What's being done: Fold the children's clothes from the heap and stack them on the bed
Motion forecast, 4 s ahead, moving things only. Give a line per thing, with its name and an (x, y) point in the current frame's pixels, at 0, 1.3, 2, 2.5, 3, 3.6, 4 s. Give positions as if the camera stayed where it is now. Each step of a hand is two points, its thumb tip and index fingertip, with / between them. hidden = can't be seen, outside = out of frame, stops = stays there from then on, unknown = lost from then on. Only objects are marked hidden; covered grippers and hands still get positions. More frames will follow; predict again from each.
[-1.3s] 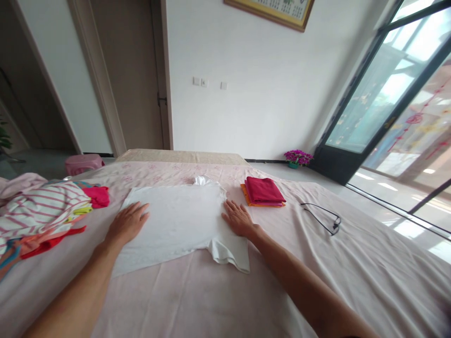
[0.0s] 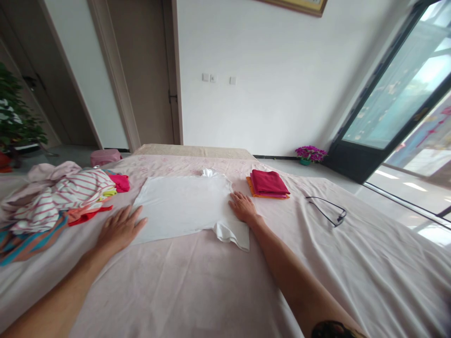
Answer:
left hand: (143, 221)/(139, 208) (140, 220)/(138, 210) (139, 220)/(137, 210) (140, 220)/(138, 210) (140, 220)/(138, 210) (145, 225)/(143, 226) (121, 245)/(128, 241)
right hand: (230, 202)/(231, 195) (246, 201)/(242, 196) (244, 202)/(240, 197) (244, 201)/(240, 198) (246, 202)/(241, 196) (238, 204)/(233, 201) (254, 239)/(239, 237)

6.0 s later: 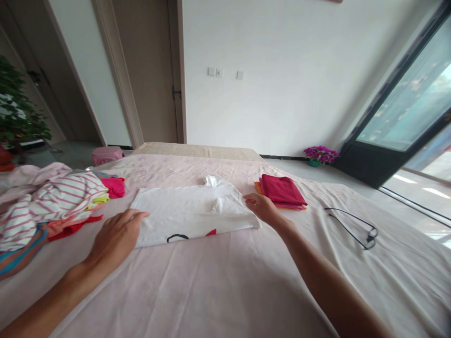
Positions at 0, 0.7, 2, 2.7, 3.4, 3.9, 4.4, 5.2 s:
left hand: (137, 224)/(149, 215) (191, 216)/(191, 216) (218, 206)/(223, 206) (177, 212)/(172, 200) (174, 225)/(174, 211) (100, 233)/(106, 230) (99, 253)/(103, 249) (23, 241)/(30, 228)
right hand: (248, 206)/(242, 200) (226, 209)/(220, 202) (229, 208)/(225, 198) stops

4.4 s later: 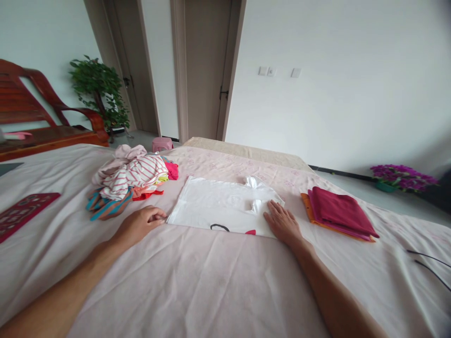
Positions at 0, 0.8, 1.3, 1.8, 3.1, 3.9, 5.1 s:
white T-shirt with red and black print: (225, 205) (225, 206) (225, 206) (225, 206) (225, 207) (228, 215) (228, 214)
left hand: (163, 220)/(165, 218) (126, 197)/(129, 189) (191, 206)/(193, 194) (208, 202)/(206, 191) (195, 175)/(194, 174) (184, 201)/(188, 201) (241, 223)/(257, 220)
right hand: (267, 214)/(269, 204) (267, 214)/(269, 204) (269, 214)/(269, 203) (261, 218)/(259, 204) (272, 181)/(270, 181) (288, 223)/(278, 211) (297, 207)/(290, 199)

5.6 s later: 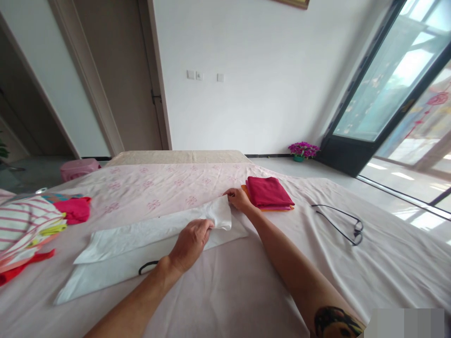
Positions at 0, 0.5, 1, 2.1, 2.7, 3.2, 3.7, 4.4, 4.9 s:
left hand: (209, 230)/(214, 230) (215, 239)/(224, 228) (219, 239)/(224, 226) (119, 238)/(113, 226) (158, 230)/(159, 217) (111, 238)/(106, 226) (100, 243)/(88, 238) (94, 250)/(72, 257) (97, 246)/(88, 251)
right hand: (228, 199)/(223, 197) (228, 198)/(225, 195) (221, 198)/(221, 190) (204, 225)/(204, 209) (203, 225)/(205, 209) (209, 222)/(213, 207) (204, 231)/(204, 213) (208, 225)/(212, 209) (209, 225)/(212, 209)

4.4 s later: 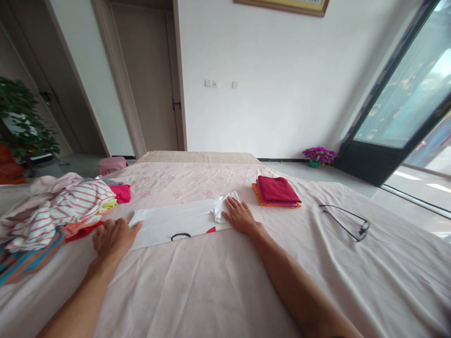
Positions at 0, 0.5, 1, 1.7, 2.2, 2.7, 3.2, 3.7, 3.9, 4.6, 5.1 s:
white T-shirt with red and black print: (186, 221) (187, 220) (201, 217) (212, 215) (214, 214) (211, 216) (206, 215) (190, 218) (200, 217) (206, 218) (205, 218)
left hand: (139, 221)/(124, 226) (141, 218)/(134, 223) (182, 201)/(182, 197) (201, 203)/(202, 202) (216, 218)/(215, 205) (179, 208)/(173, 203) (182, 210)/(180, 209) (177, 196)/(174, 195) (197, 196)/(192, 190) (199, 207)/(202, 200) (211, 222)/(209, 208)
right hand: (223, 213)/(226, 201) (224, 213)/(226, 201) (224, 213)/(226, 202) (224, 213)/(225, 202) (224, 213)/(225, 202) (243, 197)/(239, 195) (240, 203)/(235, 200) (218, 206)/(213, 206) (215, 200)/(208, 203) (215, 213)/(211, 205) (226, 208)/(224, 195)

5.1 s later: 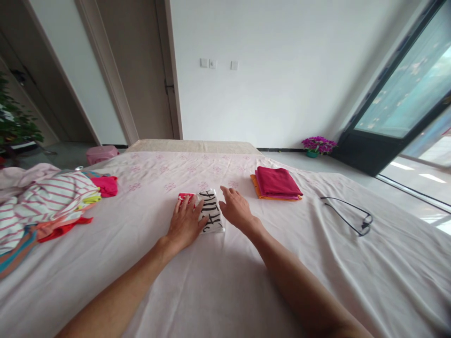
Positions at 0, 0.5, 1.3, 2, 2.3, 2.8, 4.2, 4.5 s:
left hand: (206, 217)/(204, 202) (199, 218)/(200, 203) (177, 236)/(186, 226) (177, 216)/(185, 210) (193, 207)/(194, 196) (181, 215)/(178, 201) stops
right hand: (222, 202)/(220, 188) (203, 220)/(206, 202) (222, 232)/(216, 230) (224, 212)/(212, 203) (199, 223)/(202, 205) (217, 208)/(219, 198) (212, 197)/(216, 200) (208, 197)/(213, 198)

